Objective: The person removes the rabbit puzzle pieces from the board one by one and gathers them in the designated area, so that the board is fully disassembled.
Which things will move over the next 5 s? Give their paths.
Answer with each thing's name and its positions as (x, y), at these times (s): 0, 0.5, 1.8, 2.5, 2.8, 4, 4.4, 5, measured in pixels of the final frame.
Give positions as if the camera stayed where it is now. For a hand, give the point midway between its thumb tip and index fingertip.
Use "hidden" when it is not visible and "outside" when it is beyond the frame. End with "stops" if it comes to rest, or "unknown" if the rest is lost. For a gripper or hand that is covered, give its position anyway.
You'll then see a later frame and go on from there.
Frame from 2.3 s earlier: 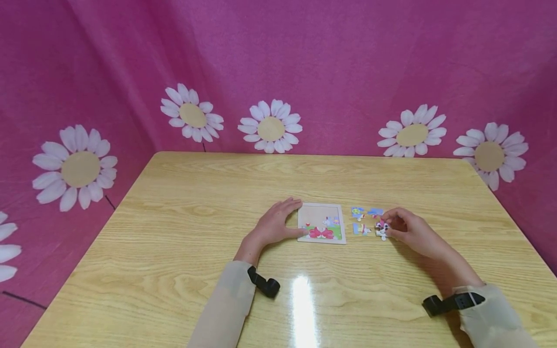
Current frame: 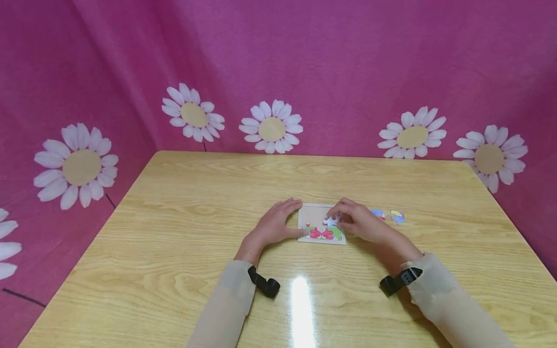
light blue and white puzzle piece: (331, 222) (331, 222) (331, 222) (359, 222) (371, 223) (400, 232) stops
right hand: (332, 218) (333, 218) (333, 215) (360, 215) (372, 216) (398, 224) stops

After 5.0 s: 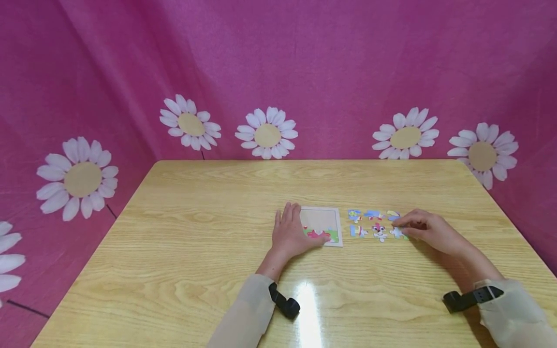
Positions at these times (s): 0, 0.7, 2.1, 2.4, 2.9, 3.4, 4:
green corner puzzle piece with a red flower: (307, 232) (307, 232) (307, 235) (307, 235) (307, 233) (309, 233) (329, 234)
right hand: (396, 224) (385, 223) (310, 229) (310, 229) (310, 228) (312, 224) (331, 226)

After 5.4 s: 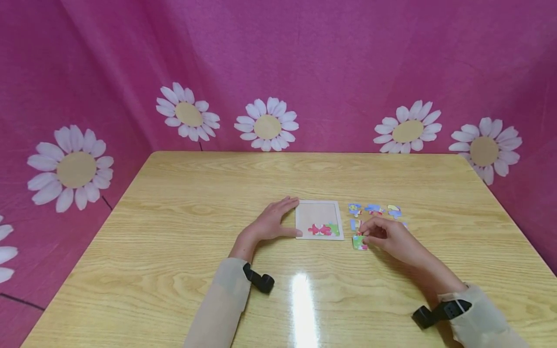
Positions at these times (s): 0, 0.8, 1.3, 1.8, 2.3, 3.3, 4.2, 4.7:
red and white puzzle piece: (319, 230) (319, 230) (319, 230) (319, 230) (318, 229) (319, 228) (345, 233) (362, 236)
right hand: (361, 234) (359, 234) (339, 227) (321, 223) (317, 225) (320, 223) (346, 227) (362, 230)

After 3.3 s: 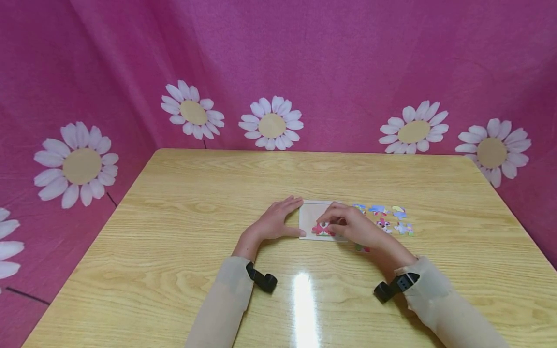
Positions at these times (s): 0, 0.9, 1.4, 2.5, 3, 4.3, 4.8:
red and white puzzle piece: (323, 228) (349, 233) (366, 237) (386, 245) stops
right hand: (324, 223) (350, 227) (366, 231) (386, 237) (387, 238) (337, 226) (338, 225)

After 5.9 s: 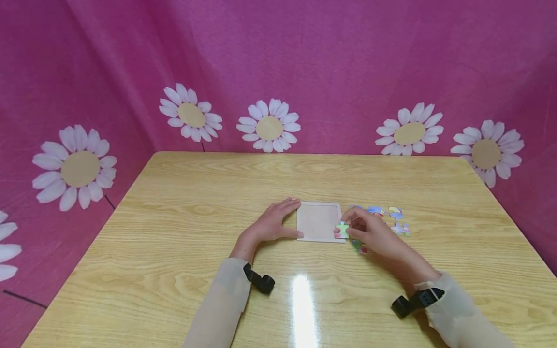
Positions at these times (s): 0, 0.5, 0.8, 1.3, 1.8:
green corner puzzle piece with a pink edge: (342, 230) (359, 234) (372, 235) (393, 240) (407, 246)
right hand: (345, 225) (362, 226) (375, 228) (394, 233) (407, 237)

